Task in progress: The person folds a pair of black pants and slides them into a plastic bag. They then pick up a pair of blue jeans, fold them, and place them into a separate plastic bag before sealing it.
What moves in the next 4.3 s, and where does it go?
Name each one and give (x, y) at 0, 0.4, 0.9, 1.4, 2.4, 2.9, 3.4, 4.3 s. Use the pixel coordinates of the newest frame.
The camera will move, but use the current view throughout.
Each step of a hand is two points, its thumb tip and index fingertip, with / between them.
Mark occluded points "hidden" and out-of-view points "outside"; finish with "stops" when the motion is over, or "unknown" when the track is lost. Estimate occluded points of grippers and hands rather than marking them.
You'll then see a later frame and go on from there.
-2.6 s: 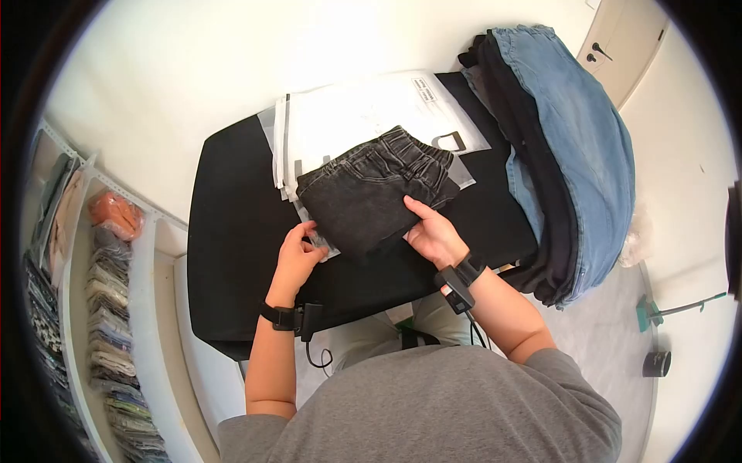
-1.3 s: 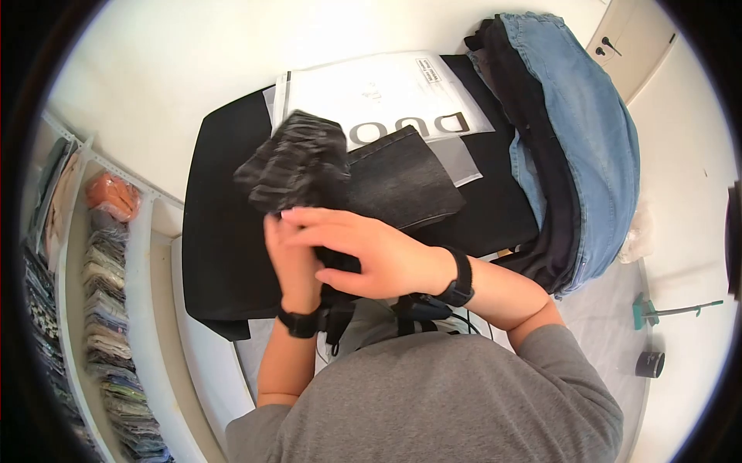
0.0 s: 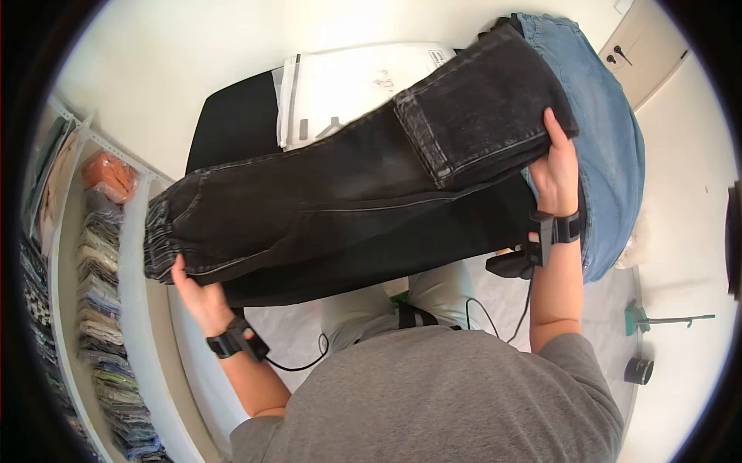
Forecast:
black denim pants: (354, 174) (354, 193) (351, 190) (348, 182) (336, 192) (324, 196) (295, 210) (297, 209)
left hand: (181, 256)/(188, 242) (176, 273)/(173, 264) (303, 231)/(290, 215) (297, 218)/(288, 212) (300, 219)/(290, 215) (297, 218)/(288, 213) (188, 299)/(163, 292) (179, 275)/(178, 268)
right hand: (548, 110)/(537, 97) (525, 187)/(532, 179) (433, 210)/(438, 173) (462, 158)/(458, 147) (346, 228)/(338, 203) (336, 239)/(324, 208) (329, 251)/(313, 218) (329, 252)/(313, 220)

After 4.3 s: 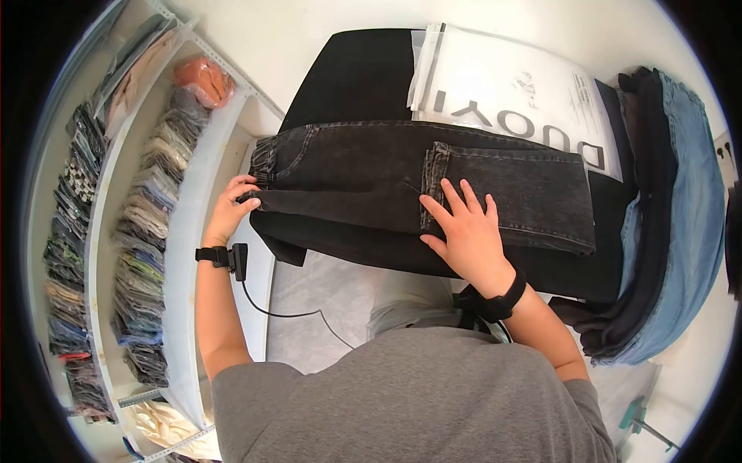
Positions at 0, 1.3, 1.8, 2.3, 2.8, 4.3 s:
black denim pants: (412, 179) (439, 174) (526, 190) (513, 190) (520, 191) (518, 259)
left hand: (256, 199)/(257, 191) (243, 128)/(254, 118) (451, 237)/(485, 186) (420, 229)/(452, 183) (418, 217)/(450, 178) (439, 229)/(428, 200)
right hand: (429, 236)/(427, 199) (429, 237)/(429, 200) (434, 242)/(445, 202) (579, 203)/(587, 201) (591, 172)/(580, 174) (592, 301)/(588, 273)

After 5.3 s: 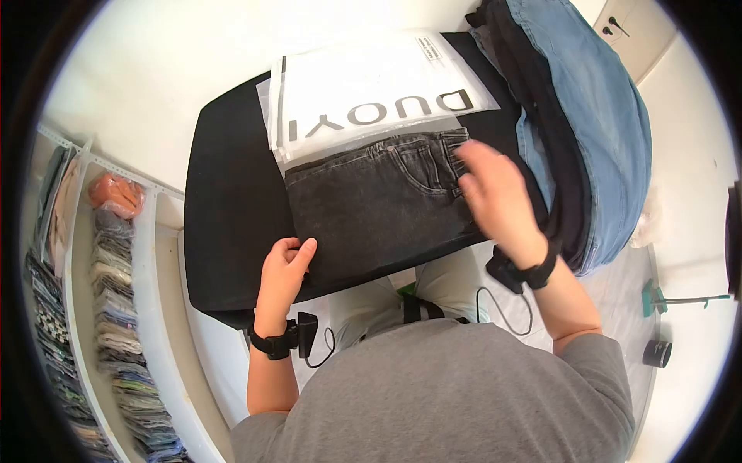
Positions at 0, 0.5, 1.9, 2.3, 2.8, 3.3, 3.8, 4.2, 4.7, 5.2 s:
black denim pants: (380, 208) (403, 189) (436, 165) (435, 169) (434, 176) (450, 179) (478, 210) (422, 238) (414, 215) (384, 151)
translucent plastic zip bag: (371, 137) (371, 137) (371, 137) (371, 137) (371, 137) (371, 137) (350, 188) (366, 159) (378, 128) (388, 152)
left hand: (315, 244)/(298, 242) (371, 222)/(356, 196) (445, 244)/(465, 188) (447, 235)/(461, 194) (440, 254)/(453, 202) (366, 221)/(360, 203) (333, 222)/(341, 216) (314, 194)/(346, 141) (353, 174)/(388, 121) (439, 229)/(494, 195)
right hand: (461, 183)/(461, 151) (426, 232)/(403, 205) (478, 180)/(468, 193) (471, 195)/(464, 187) (469, 178)/(458, 189) (491, 186)/(476, 186) (526, 231)/(510, 214) (471, 247)/(458, 218) (444, 220)/(439, 195) (435, 159)/(420, 147)

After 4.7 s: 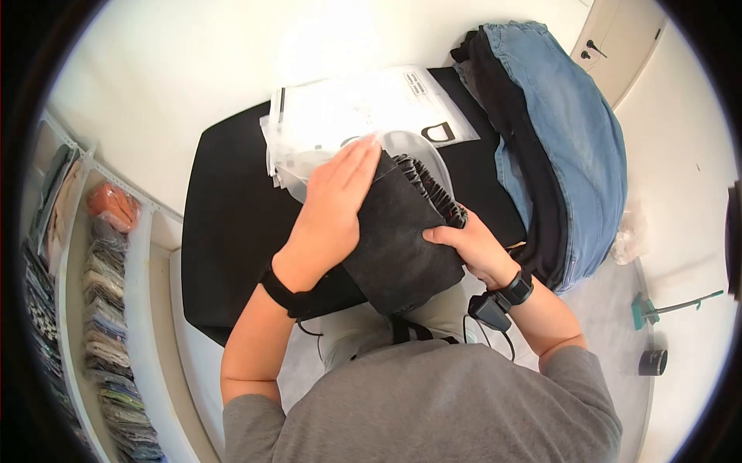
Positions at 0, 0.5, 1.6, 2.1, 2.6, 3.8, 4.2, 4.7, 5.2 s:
black denim pants: (400, 231) (373, 175) (364, 181) (355, 183) (340, 161) (329, 171) (323, 172) (343, 160) (333, 147)
translucent plastic zip bag: (371, 150) (379, 167) (376, 194) (359, 190) (352, 178) (341, 192) (332, 186) (360, 178) (352, 170)
left hand: (348, 193)/(378, 148) (421, 238)/(468, 207) (350, 267)/(372, 240) (350, 289)/(368, 266) (354, 289)/(373, 270) (350, 298)/(362, 280) (347, 302)/(361, 281) (347, 295)/(365, 283) (364, 307)/(377, 287)
right hand: (427, 234)/(422, 214) (418, 182)/(405, 173) (425, 151)/(429, 128) (363, 225)/(332, 196) (334, 202)/(308, 184) (369, 155)/(367, 161) (356, 155)/(351, 159) (352, 153)/(357, 164) (355, 140)/(349, 148)

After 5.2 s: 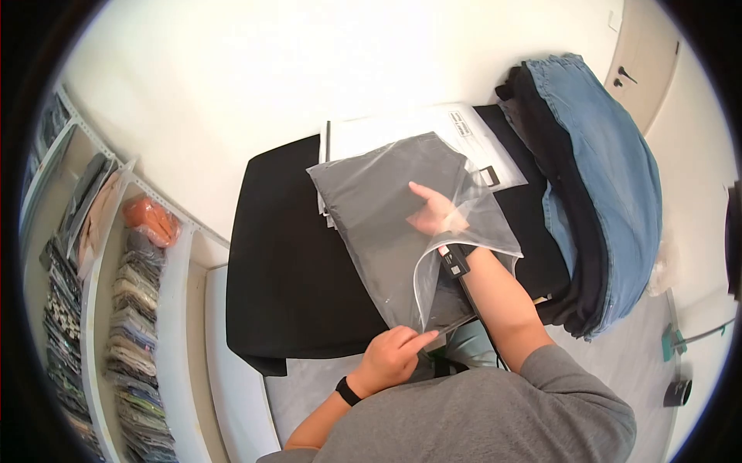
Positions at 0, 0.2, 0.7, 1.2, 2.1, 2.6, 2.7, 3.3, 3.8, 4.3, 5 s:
black denim pants: (388, 191) (395, 191) (396, 191) (395, 175) (407, 191) (404, 201) (404, 200) (419, 207) (411, 190) (417, 222) (419, 234)
translucent plastic zip bag: (412, 220) (417, 220) (427, 230) (429, 211) (440, 229) (433, 236) (433, 236) (441, 252) (430, 241) (429, 272) (435, 281)
left hand: (417, 352)/(432, 335) (445, 323)/(439, 273) (478, 263)/(488, 245) (496, 300)/(521, 281) (499, 302)/(519, 285) (503, 313)/(522, 300) (505, 320)/(525, 307) (352, 257)/(350, 265) (368, 245)/(364, 249) (342, 259)/(347, 252) (350, 312)/(358, 302)
right hand: (410, 185)/(402, 191) (436, 179)/(426, 187) (445, 177)/(429, 179) (440, 163)/(425, 176) (471, 158)/(462, 171) (454, 182)/(444, 205) (447, 185)/(434, 203) (543, 240)/(536, 254) (472, 193)/(477, 197) (495, 223)/(484, 226) (510, 273)/(500, 264)

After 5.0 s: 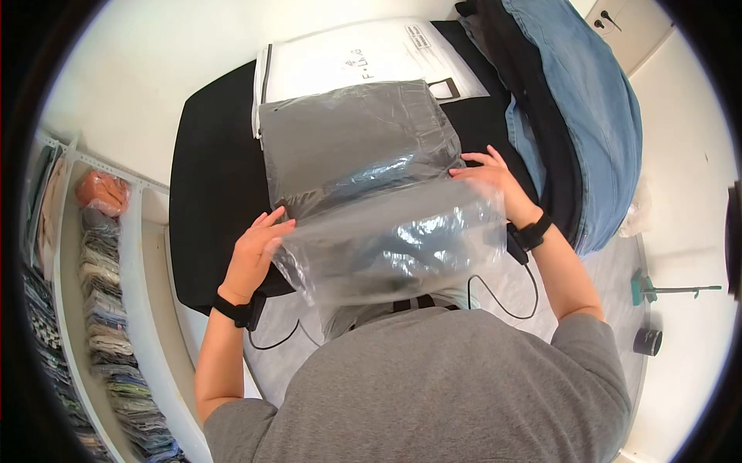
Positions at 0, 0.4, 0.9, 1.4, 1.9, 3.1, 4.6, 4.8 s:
black denim pants: (357, 145) (355, 153) (359, 158) (356, 164) (357, 166) (356, 165) (365, 176) (365, 185)
translucent plastic zip bag: (377, 197) (367, 181) (361, 159) (357, 160) (356, 162) (352, 161) (358, 158) (359, 168)
left hand: (284, 241)/(292, 228) (264, 205)/(277, 224) (262, 159)/(268, 185) (254, 141)/(261, 148) (257, 138)/(261, 147) (251, 209)/(262, 220) (341, 220)/(354, 180) (336, 224)/(351, 179)
right hand: (469, 189)/(457, 179) (464, 152)/(461, 171) (452, 119)/(446, 129) (478, 156)/(470, 158) (464, 163)/(460, 170) (477, 158)/(473, 175) (413, 202)/(387, 179) (416, 203)/(389, 179)

